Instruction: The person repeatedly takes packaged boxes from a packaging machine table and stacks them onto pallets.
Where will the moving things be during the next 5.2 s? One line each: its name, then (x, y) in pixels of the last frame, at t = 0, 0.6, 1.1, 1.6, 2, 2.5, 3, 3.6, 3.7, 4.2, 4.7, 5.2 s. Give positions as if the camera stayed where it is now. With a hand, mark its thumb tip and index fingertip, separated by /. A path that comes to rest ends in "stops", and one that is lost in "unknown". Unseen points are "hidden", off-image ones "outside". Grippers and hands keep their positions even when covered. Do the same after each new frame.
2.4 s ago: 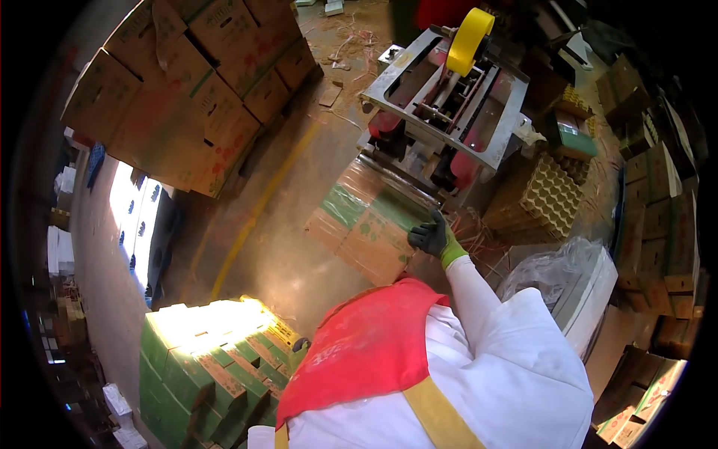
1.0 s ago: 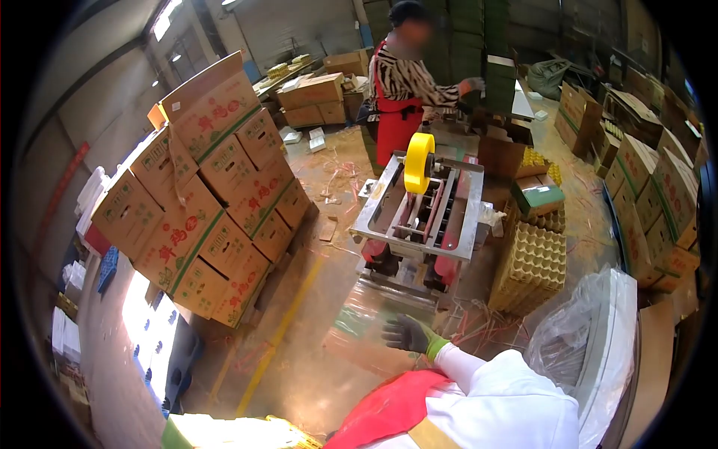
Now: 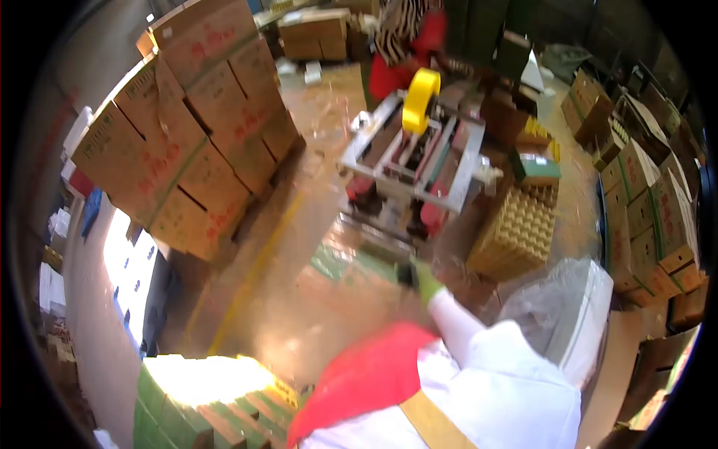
green cardboard box: hidden (379, 214) (362, 245) (335, 290) (334, 307) (336, 314) (307, 392) outside outside outside outside outside
green cardboard box: hidden hidden hidden hidden hidden (384, 212) (367, 242) (316, 298) (296, 356) outside outside outside
left hand: (302, 370)/(303, 369) (308, 392)/(310, 391) (314, 337)/(311, 338) (338, 325)/(343, 321) (310, 330)/(314, 324) (316, 340)/(311, 334) (295, 420)/(290, 418) outside outside unknown
right hand: (410, 252)/(406, 265) (396, 270)/(394, 275) (374, 244)/(382, 222) (347, 333)/(343, 311) (425, 271)/(423, 267) (414, 267)/(409, 266) (383, 237)/(377, 246) (323, 310)/(318, 311) (310, 359)/(306, 357) outside outside outside

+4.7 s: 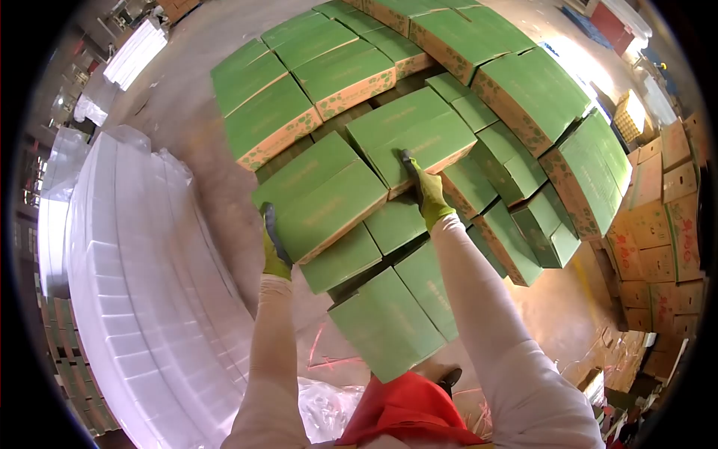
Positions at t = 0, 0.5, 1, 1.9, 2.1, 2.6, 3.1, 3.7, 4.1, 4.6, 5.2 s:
green cardboard box: (320, 196) (285, 189) (395, 140) hidden hidden (323, 191) stops
green cardboard box: hidden (589, 425) (589, 425) (583, 406) (577, 403) (514, 377) (348, 312) (362, 258) stops
green cardboard box: hidden hidden hidden (596, 429) (591, 419) (587, 403) (502, 250) (458, 200) stops
green cardboard box: hidden hidden hidden hidden hidden hidden hidden (594, 428) (594, 428) (598, 434) (580, 419)
left hand: (268, 208)/(281, 200) (264, 195)/(273, 192) (537, 269)/(537, 245) (579, 397)/(576, 392) (570, 392)/(565, 390) (480, 394)/(482, 385) (308, 343)/(320, 328) (318, 288)/(326, 277) (348, 269)/(333, 259) (575, 365)/(579, 349) (568, 412)/(565, 408)
right hand: (407, 158)/(410, 173) (438, 206)/(436, 201) outside (586, 427)/(566, 443) (577, 422)/(564, 436) (573, 413)/(564, 404) (489, 312)/(492, 286) (457, 256)/(469, 250) (526, 381)/(521, 379) (586, 436)/(582, 447) (563, 430)/(574, 428)

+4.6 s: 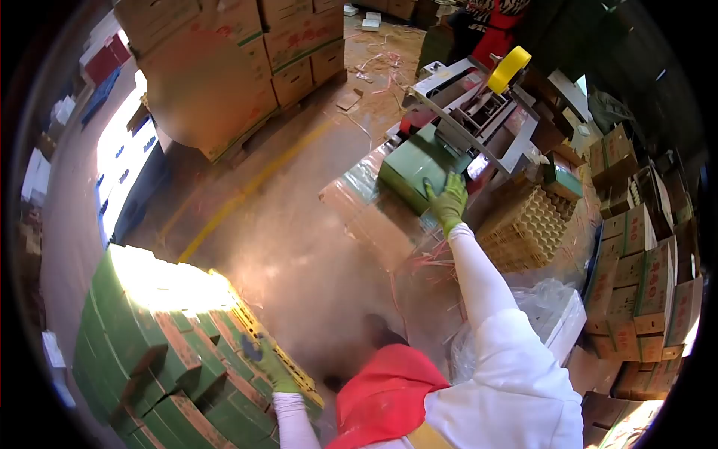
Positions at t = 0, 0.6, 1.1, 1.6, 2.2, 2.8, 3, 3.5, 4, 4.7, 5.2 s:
green cardboard box: (421, 168) (380, 230) (354, 279) (245, 419) (210, 408) stops
green cardboard box: hidden hidden hidden hidden hidden hidden hidden hidden (440, 154) (391, 203) (363, 249)
left hand: (259, 341)/(243, 338) (359, 268)/(360, 263) (350, 301)/(338, 304) (271, 440)/(270, 431) (235, 426)/(239, 421) (265, 448)/(271, 440) (304, 437)/(309, 430) (315, 421)/(320, 416) (295, 398)/(299, 393) (340, 275)/(334, 271) (338, 290)/(310, 298)
right hand: (424, 188)/(449, 177) (374, 294)/(382, 259) (401, 262)/(403, 254) (266, 419)/(251, 409) (208, 394)/(215, 375) (359, 320)/(357, 313) (427, 260)/(427, 261) (423, 213)/(424, 211) (448, 214)/(451, 217) (384, 251)/(400, 214) (381, 281)/(381, 251)

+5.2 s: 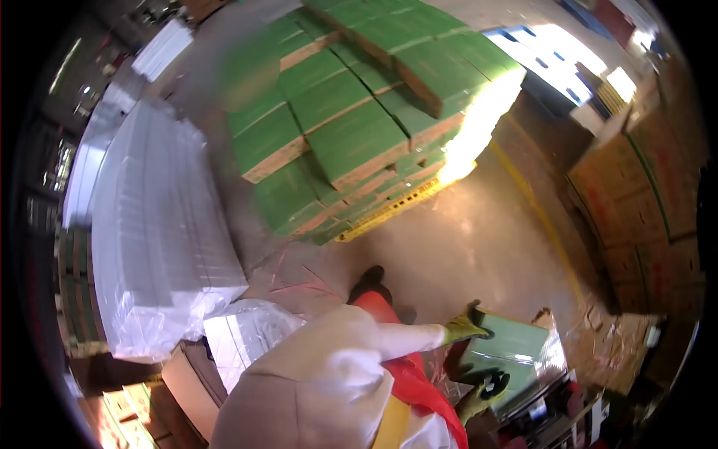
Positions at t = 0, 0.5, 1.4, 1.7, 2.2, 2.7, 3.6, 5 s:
green cardboard box: (505, 354) (273, 227) (281, 186) (275, 178) (288, 188) stops
green cardboard box: hidden hidden hidden hidden hidden hidden (530, 409) (556, 387)
left hand: (487, 336)/(476, 299) (233, 232)/(239, 223) (248, 191)/(257, 194) (247, 192)/(258, 195) (252, 189)/(260, 189) (230, 186)/(247, 192) (253, 173)/(252, 171) (504, 335)/(514, 320)
right hand: (487, 376)/(507, 376) (370, 261)/(375, 256) (320, 182)/(325, 188) (286, 182)/(301, 155) (334, 175)/(364, 162) (332, 175)/(363, 173) (412, 288)/(416, 295) (517, 376)/(538, 392)

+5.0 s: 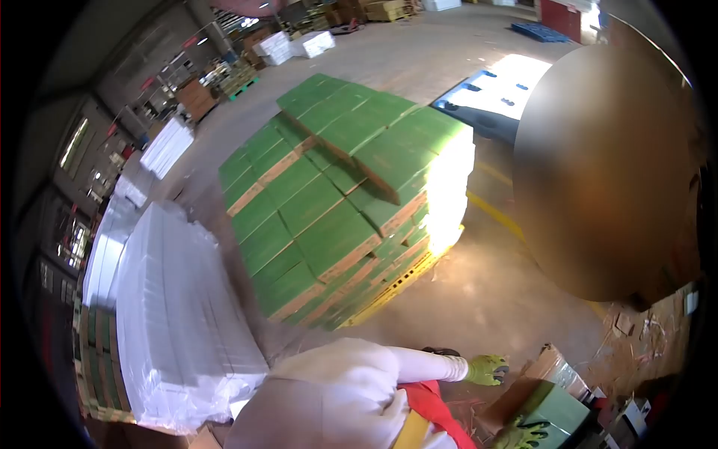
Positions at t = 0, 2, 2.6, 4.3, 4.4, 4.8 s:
green cardboard box: (552, 415) (525, 344) (610, 365) (366, 297) (322, 282) (205, 265)
green cardboard box: hidden (503, 423) outside (417, 438) (386, 423) (291, 350)
green cardboard box: hidden (587, 440) (587, 440) (386, 401) (332, 382) (212, 301)
left hand: (496, 380)/(505, 364) (484, 333)/(488, 329) (598, 339)/(603, 329) (320, 273)/(326, 279) (278, 267)/(285, 270) (189, 266)/(198, 266)
right hand: (524, 414)/(550, 423) (481, 442)/(481, 436) outside outside outside/(387, 446) (266, 368)/(286, 364)

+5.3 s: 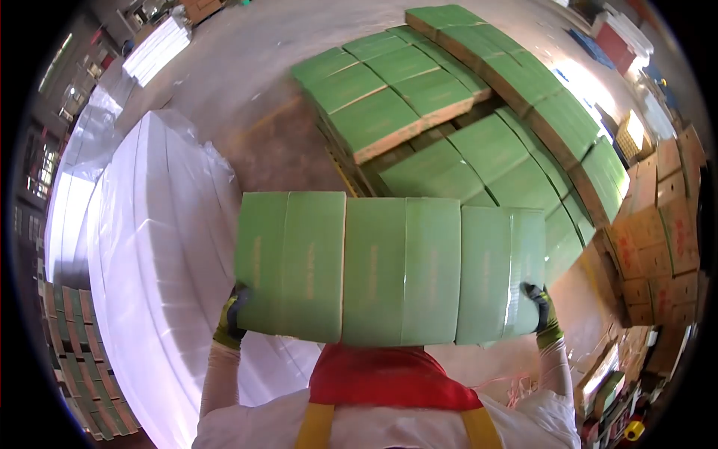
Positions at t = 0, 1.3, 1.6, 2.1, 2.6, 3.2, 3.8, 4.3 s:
green cardboard box: (292, 266) (318, 65) stops
green cardboard box: (501, 274) (429, 52) (434, 53) (393, 30) (382, 19) (396, 28) (394, 25) (405, 35)
green cardboard box: (402, 271) (355, 40) (357, 43) (339, 29) (338, 28) (364, 49) (368, 60) (368, 60)
left hand: (245, 298)/(249, 277) (296, 66)/(300, 70) (297, 63)/(301, 62) (294, 61)/(300, 59) (294, 63)/(301, 68) (340, 31)/(349, 37) (369, 17)/(379, 24) (369, 20)/(378, 24)
right hand: (530, 296)/(526, 276) (412, 24)/(426, 25) (415, 23)/(428, 27) (371, 14)/(373, 10) (353, 16)/(354, 10) (373, 43)/(389, 46) (401, 36)/(410, 38) (401, 36)/(408, 40)

